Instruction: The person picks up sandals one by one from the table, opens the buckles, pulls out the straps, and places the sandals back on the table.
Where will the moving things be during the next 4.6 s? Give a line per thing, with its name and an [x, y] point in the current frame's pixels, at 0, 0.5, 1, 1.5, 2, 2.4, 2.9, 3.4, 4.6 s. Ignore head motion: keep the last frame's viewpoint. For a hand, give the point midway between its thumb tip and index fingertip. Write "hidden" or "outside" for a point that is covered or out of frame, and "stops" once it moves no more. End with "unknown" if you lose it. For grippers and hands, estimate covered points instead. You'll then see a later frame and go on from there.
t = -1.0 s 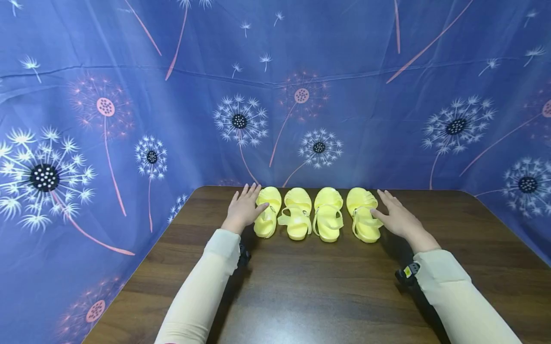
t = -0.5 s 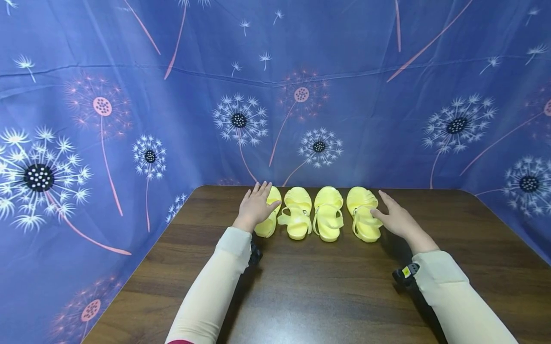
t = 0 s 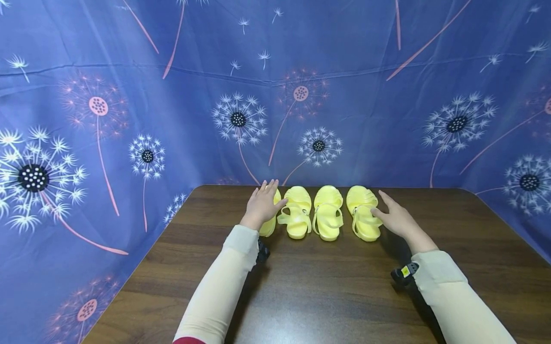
left hand: [287, 190] [298, 190] [310, 189] unknown
right hand: [382, 199] [384, 201] [384, 204] [382, 209] [383, 211] stops

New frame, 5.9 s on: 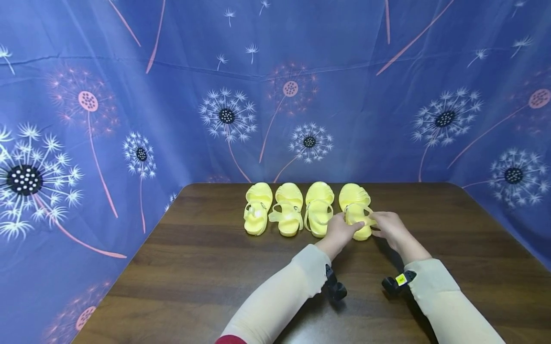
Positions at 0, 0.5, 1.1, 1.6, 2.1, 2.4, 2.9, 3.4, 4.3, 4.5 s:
yellow sandal: [356, 211] [356, 212] [356, 213] [357, 216] [357, 217] [357, 219] [358, 219] [358, 220] [360, 225] [360, 226]
left hand: [364, 221] [366, 225] [366, 227] [366, 229] [364, 229] [364, 230] [365, 233] [366, 235] [367, 239] [368, 241]
right hand: [378, 217] [378, 218] [378, 220] [379, 222] [380, 223] [380, 224] [381, 226] [381, 227] [382, 232] [383, 234]

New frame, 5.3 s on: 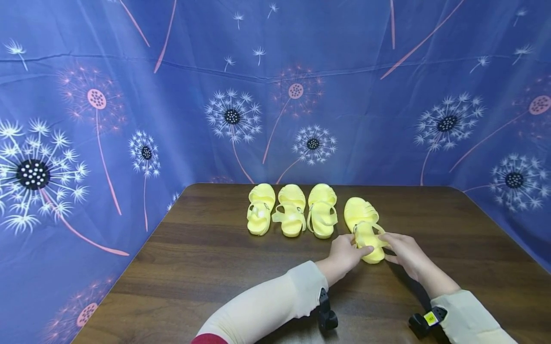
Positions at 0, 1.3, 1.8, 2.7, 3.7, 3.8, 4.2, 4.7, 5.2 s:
left hand: [373, 245] [373, 252] [376, 254] [376, 256] [368, 253] stops

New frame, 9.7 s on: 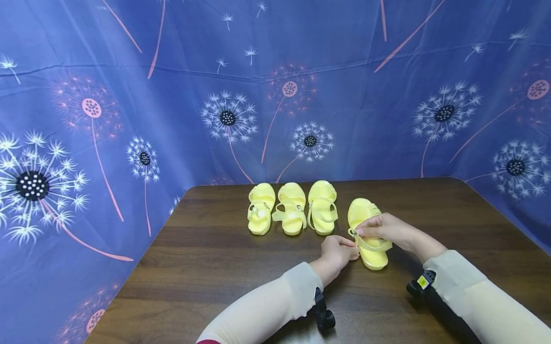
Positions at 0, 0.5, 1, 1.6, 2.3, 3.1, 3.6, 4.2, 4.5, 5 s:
left hand: [365, 251] [366, 246] [365, 248] [366, 249] [365, 247] [359, 235] stops

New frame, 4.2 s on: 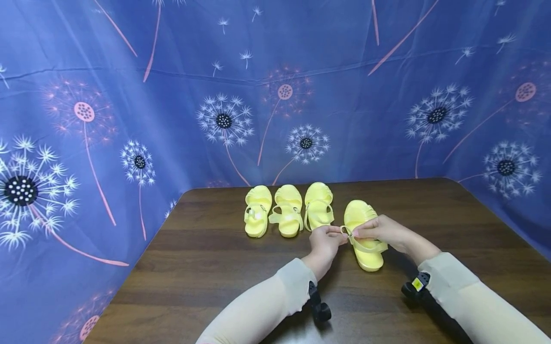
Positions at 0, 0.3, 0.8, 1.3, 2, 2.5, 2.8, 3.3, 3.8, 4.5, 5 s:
left hand: [352, 235] [353, 234] [354, 232] [352, 228] [345, 221] [355, 230] [361, 233] stops
right hand: [360, 237] [360, 237] [360, 238] [360, 238] [361, 237] [361, 236] [362, 234] [365, 233] [365, 232] [367, 228] [365, 233]

